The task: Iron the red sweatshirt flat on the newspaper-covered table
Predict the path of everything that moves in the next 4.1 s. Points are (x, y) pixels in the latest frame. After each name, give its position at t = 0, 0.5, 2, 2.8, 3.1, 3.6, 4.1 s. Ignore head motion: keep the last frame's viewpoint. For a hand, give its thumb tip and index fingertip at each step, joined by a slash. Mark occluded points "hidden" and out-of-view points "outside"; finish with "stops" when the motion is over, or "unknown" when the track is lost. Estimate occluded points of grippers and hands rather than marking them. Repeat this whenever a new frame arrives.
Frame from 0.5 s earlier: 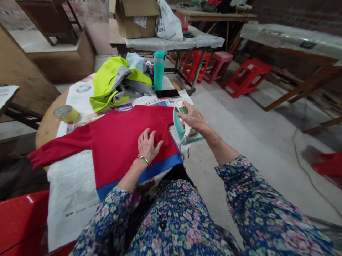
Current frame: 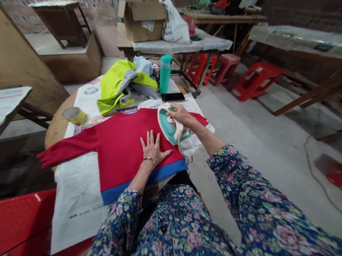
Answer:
teal and white iron: (170, 123) (170, 115) (142, 119) (124, 124) (119, 128) (112, 127) (120, 139)
left hand: (170, 149)/(159, 134) (172, 151)/(158, 135) (177, 156)/(163, 137) (179, 154)/(164, 137) (180, 154)/(165, 137) (179, 154)/(169, 139) (177, 151)/(167, 136)
right hand: (164, 114)/(162, 108) (163, 115)/(161, 104) (135, 119)/(132, 112) (115, 124)/(113, 119) (116, 130)/(108, 124) (105, 126)/(101, 121) (119, 141)/(111, 137)

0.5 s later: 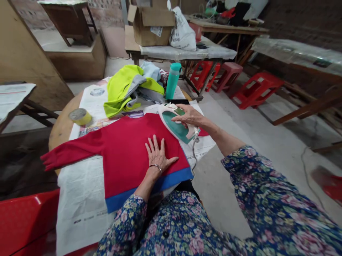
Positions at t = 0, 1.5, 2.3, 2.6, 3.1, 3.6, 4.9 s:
teal and white iron: (177, 122) (148, 123) (130, 127) (124, 131) (117, 130) (126, 143) (133, 167)
left hand: (176, 157)/(162, 139) (180, 162)/(167, 142) (183, 161)/(168, 142) (183, 160)/(169, 142) (182, 160)/(173, 144) (180, 157)/(170, 141) (112, 138)/(104, 136)
right hand: (170, 121)/(168, 110) (141, 123)/(137, 116) (121, 127)/(119, 121) (122, 133)/(114, 127) (111, 129)/(106, 123) (124, 145)/(117, 140) (135, 168)/(124, 165)

